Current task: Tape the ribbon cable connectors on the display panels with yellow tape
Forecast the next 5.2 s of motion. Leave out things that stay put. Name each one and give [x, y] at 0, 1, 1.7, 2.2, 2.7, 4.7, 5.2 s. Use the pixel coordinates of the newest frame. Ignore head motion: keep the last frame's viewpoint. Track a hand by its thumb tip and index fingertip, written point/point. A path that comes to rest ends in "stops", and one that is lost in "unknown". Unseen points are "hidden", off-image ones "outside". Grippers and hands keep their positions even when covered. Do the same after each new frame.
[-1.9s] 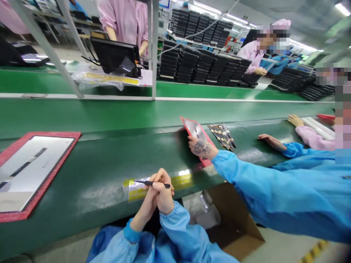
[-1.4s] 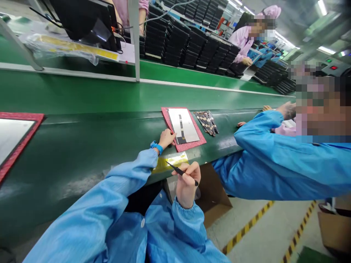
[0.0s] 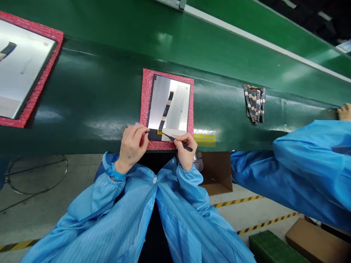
black tweezers: [177, 141] [177, 142] [205, 133] [208, 134] [208, 133] [194, 137] [188, 131]
display panel on red foam sleeve: [168, 109] [169, 108] [170, 106] [170, 108] [104, 93] outside outside
small yellow tape piece: [160, 132] hidden [159, 133] [160, 132] [88, 119] hidden hidden
left hand: [145, 135]/[150, 132] [159, 145]/[164, 131] [159, 150]/[159, 133] [143, 115]/[145, 119] [93, 97]/[92, 100] [160, 176]/[174, 168] unknown
right hand: [175, 139]/[178, 142] [174, 139]/[177, 142] [205, 132]/[208, 135] [207, 131]/[209, 134] [208, 131]/[210, 134] [198, 137]/[202, 140] [191, 130]/[195, 133]

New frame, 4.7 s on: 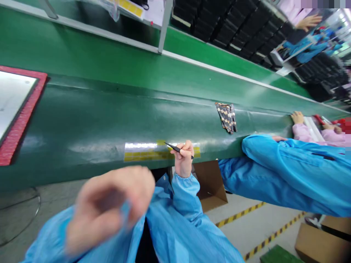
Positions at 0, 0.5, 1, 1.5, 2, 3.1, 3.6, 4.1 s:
black tweezers: [178, 150] [172, 145] [173, 142] [149, 139] [149, 141] [149, 141] hidden hidden
small yellow tape piece: [161, 142] [157, 140] [159, 135] [129, 134] [127, 136] [127, 136] hidden hidden
right hand: [180, 150]/[185, 152] [174, 144]/[179, 146] [174, 145]/[180, 147] [152, 140]/[154, 140] stops

